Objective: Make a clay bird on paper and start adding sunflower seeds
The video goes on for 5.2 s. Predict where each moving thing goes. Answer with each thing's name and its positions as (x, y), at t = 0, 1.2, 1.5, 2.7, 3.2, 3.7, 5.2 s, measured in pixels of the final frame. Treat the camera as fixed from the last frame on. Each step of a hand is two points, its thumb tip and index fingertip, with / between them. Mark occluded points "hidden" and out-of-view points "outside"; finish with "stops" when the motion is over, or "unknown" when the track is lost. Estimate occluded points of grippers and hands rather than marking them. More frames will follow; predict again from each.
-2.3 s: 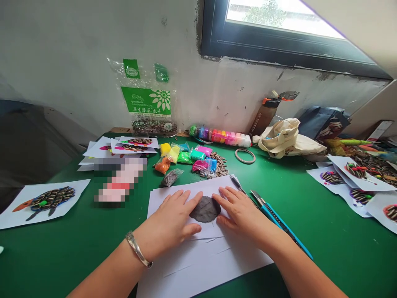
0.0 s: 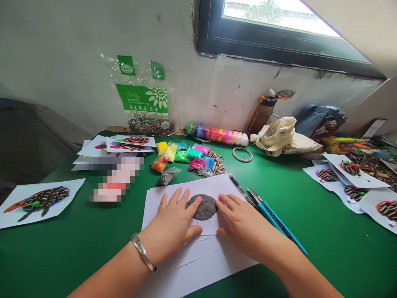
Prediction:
flat gray clay oval: (202, 207) (201, 207) (202, 207) (202, 207) (202, 207) (197, 207) (187, 210)
small white paper with bird sketch: (200, 216) (200, 216) (200, 216) (200, 216) (200, 216) (194, 223) (180, 221)
right hand: (221, 227)/(215, 204) (221, 249)/(213, 216) (224, 246)/(215, 217) (224, 234)/(215, 204) (204, 231)/(207, 193) (191, 238)/(197, 197) (181, 245)/(182, 203)

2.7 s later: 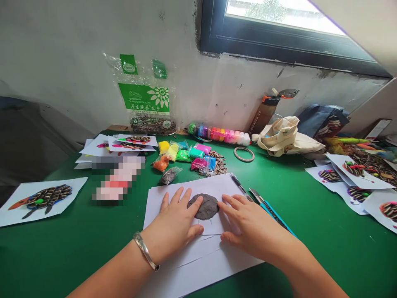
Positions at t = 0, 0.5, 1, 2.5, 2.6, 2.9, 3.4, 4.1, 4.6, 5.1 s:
flat gray clay oval: (203, 206) (203, 206) (199, 207) (189, 209) (187, 209) (189, 210) (192, 207) stops
small white paper with bird sketch: (201, 216) (201, 216) (195, 223) (177, 222) stops
left hand: (200, 226)/(202, 199) (200, 228)/(200, 197) (188, 226)/(189, 198) (188, 229)/(188, 195) unknown
right hand: (226, 234)/(217, 204) (206, 230)/(209, 192) (193, 237)/(199, 197) (182, 244)/(184, 202) (183, 244)/(184, 202) (182, 245)/(185, 201) (185, 245)/(183, 207) (184, 244)/(181, 208) (183, 243)/(181, 207) (188, 237)/(185, 207)

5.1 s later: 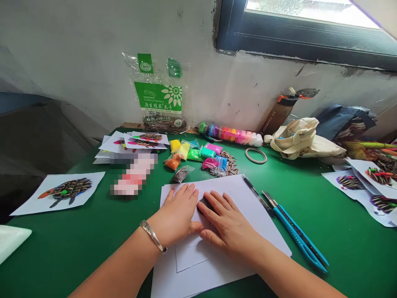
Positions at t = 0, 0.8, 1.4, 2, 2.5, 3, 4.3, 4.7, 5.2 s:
left hand: (200, 226)/(199, 194) (202, 227)/(200, 194) (202, 228)/(199, 193) (202, 227)/(200, 194) (202, 228)/(200, 195) (202, 228)/(200, 194) (199, 224)/(201, 191) (211, 229)/(212, 198) (211, 228)/(214, 197)
right hand: (201, 235)/(197, 205) (206, 222)/(204, 196) (208, 222)/(209, 193) (209, 218)/(209, 192) (214, 214)/(214, 193) (222, 221)/(215, 198) (229, 206)/(224, 186) (224, 219)/(216, 193) (223, 213)/(216, 195)

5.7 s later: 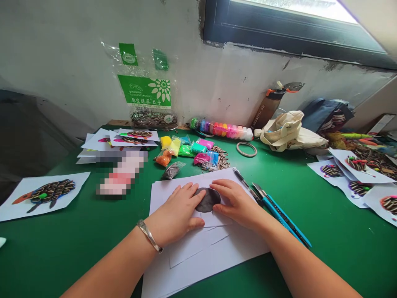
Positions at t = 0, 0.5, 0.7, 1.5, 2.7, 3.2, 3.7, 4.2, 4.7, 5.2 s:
right hand: (215, 206)/(208, 187) (215, 208)/(208, 187) (220, 204)/(212, 184) (220, 201)/(212, 185) (213, 212)/(208, 187) (208, 213)/(206, 187) (205, 212)/(204, 187) (203, 209)/(204, 184) (200, 210)/(202, 184) (199, 206)/(201, 182)

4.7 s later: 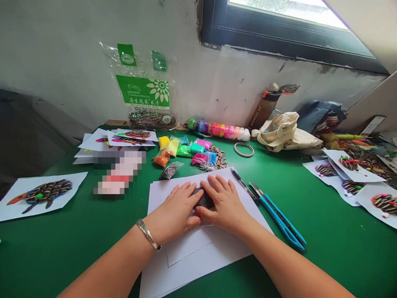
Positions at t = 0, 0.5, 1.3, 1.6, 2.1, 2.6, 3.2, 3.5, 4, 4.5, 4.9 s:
flat gray clay oval: (205, 199) (203, 199) (204, 199) (205, 199) (205, 198) (205, 199) (197, 199) (194, 200) (196, 200) (199, 199) (201, 199)
small white paper with bird sketch: (195, 211) (195, 211) (195, 211) (195, 211) (195, 211) (195, 211) (195, 211) (195, 211) (195, 211) (195, 211) (201, 205)
left hand: (201, 220)/(208, 197) (203, 219)/(210, 194) (199, 221)/(206, 194) (202, 219)/(205, 192) (200, 221)/(206, 194) (200, 220)/(206, 191) (185, 208)/(184, 205) (182, 210)/(184, 204) (184, 210)/(185, 204) (184, 213)/(184, 209) (188, 207)/(189, 202)
right hand: (198, 209)/(200, 184) (197, 206)/(199, 182) (209, 202)/(207, 182) (212, 199)/(207, 183) (209, 203)/(205, 184) (208, 205)/(205, 185) (196, 226)/(192, 195) (191, 236)/(187, 198) (190, 234)/(191, 193) (196, 230)/(198, 192) (219, 186)/(214, 171)

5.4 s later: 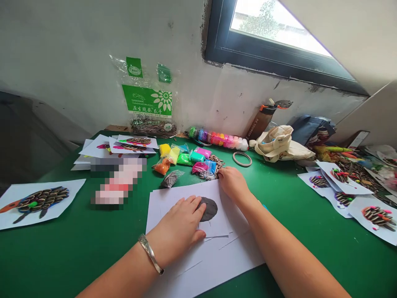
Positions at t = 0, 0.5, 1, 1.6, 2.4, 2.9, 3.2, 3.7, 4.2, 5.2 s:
sunflower seed: hidden hidden (213, 193) (215, 197) (207, 197) (205, 201) hidden hidden hidden hidden
left hand: (200, 234)/(206, 208) (207, 243)/(213, 211) (209, 250)/(216, 212) (225, 255)/(218, 215) (215, 258)/(216, 216) (216, 257)/(218, 215) (216, 257)/(218, 215) (217, 258)/(217, 214) stops
right hand: (221, 174)/(218, 178) (220, 187)/(213, 184) (216, 191)/(214, 193) (217, 195)/(215, 200) (212, 197)/(207, 200) (209, 194)/(204, 201) (205, 194)/(203, 202) (203, 193)/(202, 204) (201, 195)/(202, 204) (195, 196)/(198, 206)

